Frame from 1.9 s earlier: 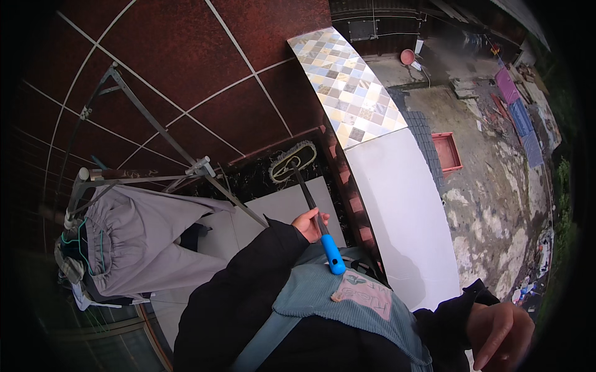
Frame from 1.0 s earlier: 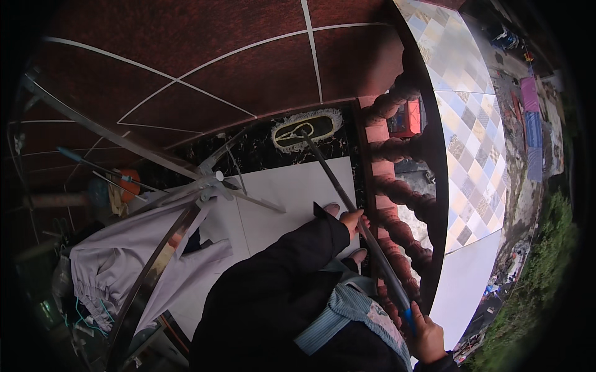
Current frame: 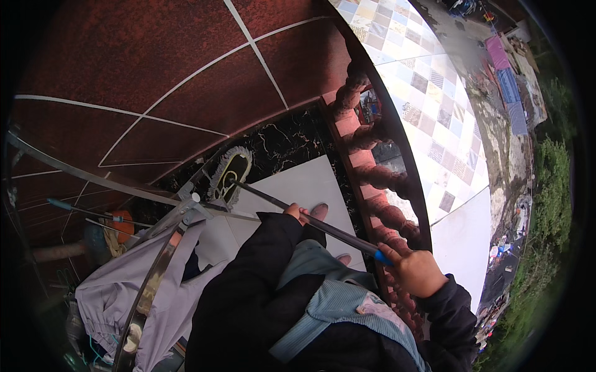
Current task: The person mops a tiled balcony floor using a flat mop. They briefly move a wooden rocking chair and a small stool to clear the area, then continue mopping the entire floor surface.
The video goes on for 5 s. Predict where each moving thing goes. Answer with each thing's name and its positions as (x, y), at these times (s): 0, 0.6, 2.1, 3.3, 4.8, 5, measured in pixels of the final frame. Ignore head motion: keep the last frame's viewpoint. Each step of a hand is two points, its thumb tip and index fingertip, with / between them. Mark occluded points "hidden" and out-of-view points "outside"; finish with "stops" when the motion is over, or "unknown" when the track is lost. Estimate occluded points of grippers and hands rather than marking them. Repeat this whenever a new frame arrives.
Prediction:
flat mop with metal pole and blue grip: (279, 204) (337, 200) (345, 194) (354, 305) (311, 266) (323, 276)
left hand: (295, 203)/(297, 206) (344, 200)/(344, 204) (356, 205)/(355, 207) (362, 322)/(361, 322) (327, 257)/(329, 260) (339, 269)/(339, 271)
right hand: (392, 268)/(384, 246) (406, 311)/(413, 291) (401, 312)/(408, 292) outside (380, 348)/(375, 338) (375, 362)/(373, 351)

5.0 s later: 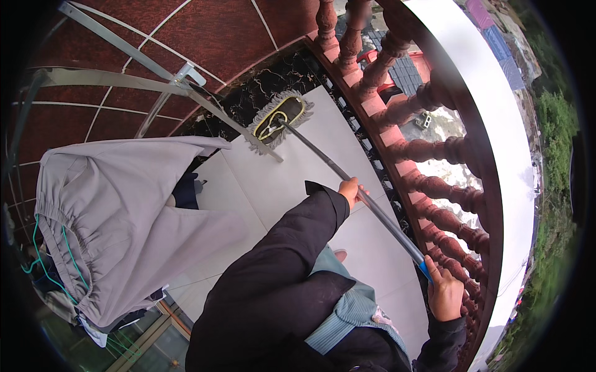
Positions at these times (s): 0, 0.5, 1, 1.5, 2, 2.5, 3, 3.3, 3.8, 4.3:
flat mop with metal pole and blue grip: (337, 170) (374, 235) (371, 293) (318, 277) (274, 237) (235, 215) (243, 227) (248, 233) (291, 276) (332, 315)
left hand: (356, 178)/(358, 182) (384, 244)/(383, 246) (383, 309)/(381, 313) (339, 286)/(336, 293) (296, 244)/(292, 251) (233, 184)/(237, 189) (241, 204)/(247, 208) (261, 223)/(267, 229) (300, 259)/(305, 266) (344, 302)/(345, 308)
right hand: (436, 279)/(430, 257) (408, 353)/(414, 335) outside outside/(378, 362) (328, 351)/(327, 335) (269, 297)/(273, 270) (291, 306)/(281, 281) (314, 329)/(307, 307) (349, 359)/(346, 345) outside/(385, 371)

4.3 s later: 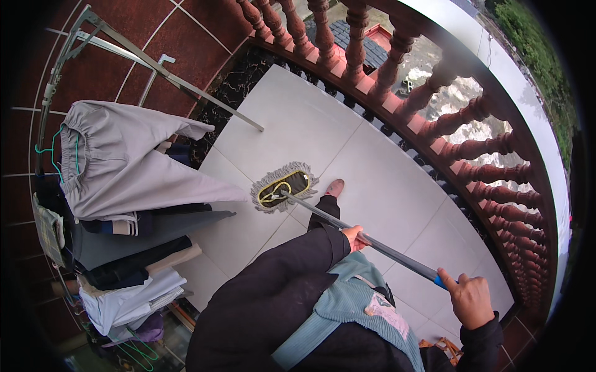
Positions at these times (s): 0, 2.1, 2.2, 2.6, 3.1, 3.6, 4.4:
flat mop with metal pole and blue grip: (339, 224) (442, 288) (441, 288) (415, 251) (349, 192) (345, 256) (399, 324)
left hand: (361, 224)/(366, 234) (439, 299)/(435, 302) (438, 300)/(434, 304) (421, 264)/(418, 268) (358, 197)/(356, 200) (357, 256)/(357, 259) (391, 309)/(391, 309)
right hand: (456, 287)/(445, 271) outside outside (442, 365)/(451, 347) (403, 316)/(409, 289) (400, 356)/(408, 336) (467, 350)/(467, 347)

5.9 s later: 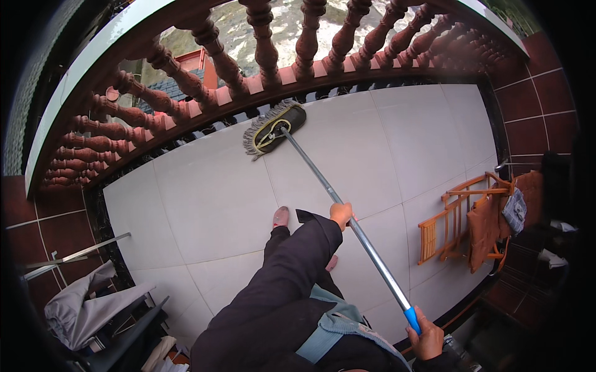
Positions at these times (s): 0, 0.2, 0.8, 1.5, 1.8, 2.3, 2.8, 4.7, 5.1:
flat mop with metal pole and blue grip: (337, 199) (358, 223) (358, 268) (291, 224) (250, 219) (296, 247) (386, 286) (415, 243) (406, 294)
left hand: (349, 205)/(349, 209) (368, 232)/(367, 236) (373, 291)/(372, 294) (310, 232)/(310, 240) (266, 222)/(268, 227) (308, 243)/(309, 245) (373, 270)/(373, 271) (406, 247)/(402, 251) (398, 303)/(395, 306)
right hand: (409, 332)/(419, 309) (412, 352)/(420, 335) outside (388, 347)/(390, 324) (364, 319)/(355, 292) (404, 330)/(397, 312) (474, 319)/(472, 305) (446, 346)/(456, 328) outside

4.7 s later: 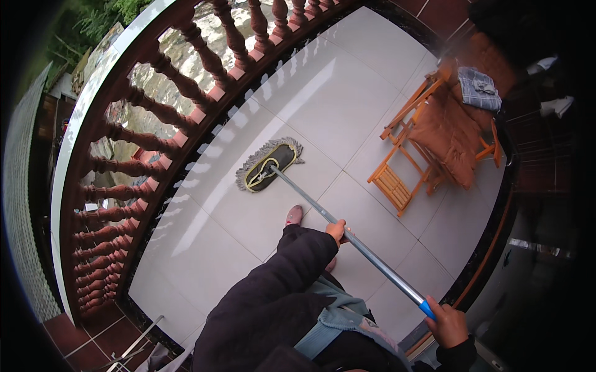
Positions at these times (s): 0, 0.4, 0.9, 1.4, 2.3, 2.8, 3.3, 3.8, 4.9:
flat mop with metal pole and blue grip: (330, 219) (369, 267) (366, 252) (376, 193) (329, 101) (315, 107) (292, 126) (327, 169) (380, 211)
left hand: (344, 220)/(344, 225) (379, 275)/(379, 279) (375, 272)/(367, 276) (384, 212)/(376, 214) (331, 100)/(328, 107) (320, 110)/(320, 117) (295, 129)/(298, 136) (324, 174)/(328, 178) (378, 224)/(375, 228)
right hand: (426, 322)/(430, 296) (431, 368)/(438, 353) (383, 369)/(381, 364) (379, 346)/(382, 336) (382, 161)/(385, 152) (405, 160)/(402, 146) (413, 149)/(397, 126) (471, 191)/(449, 164) (384, 349)/(403, 323)

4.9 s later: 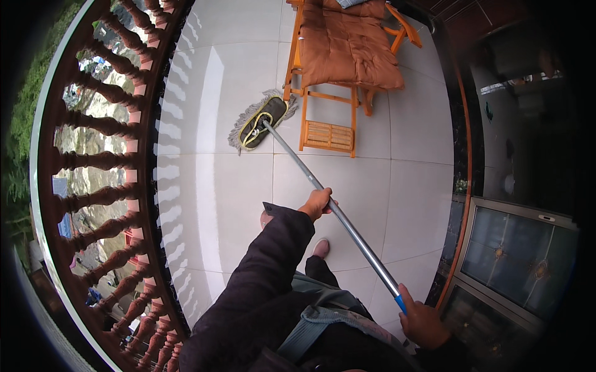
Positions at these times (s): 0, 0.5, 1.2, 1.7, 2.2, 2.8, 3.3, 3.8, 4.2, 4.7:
flat mop with metal pole and blue grip: (318, 186) (325, 226) (334, 267) (316, 230) (307, 183) (278, 188) (339, 233) (405, 256) (370, 251) (260, 262)
left hand: (331, 190)/(332, 195) (336, 237)/(334, 245) (354, 286)/(349, 289) (331, 243)/(326, 250) (319, 190)/(316, 199) (301, 191)/(302, 201) (349, 230)/(351, 239) (415, 258)/(412, 265) (386, 249)/(386, 258) (276, 241)/(280, 247)
right hand: (401, 319)/(407, 286) (385, 352)/(391, 332) (406, 367)/(408, 357) (371, 351)/(370, 345) (364, 332)/(366, 321) (400, 312)/(404, 300) (443, 314)/(447, 301) (476, 327)/(479, 311) (461, 322)/(461, 304) (390, 311)/(375, 289)

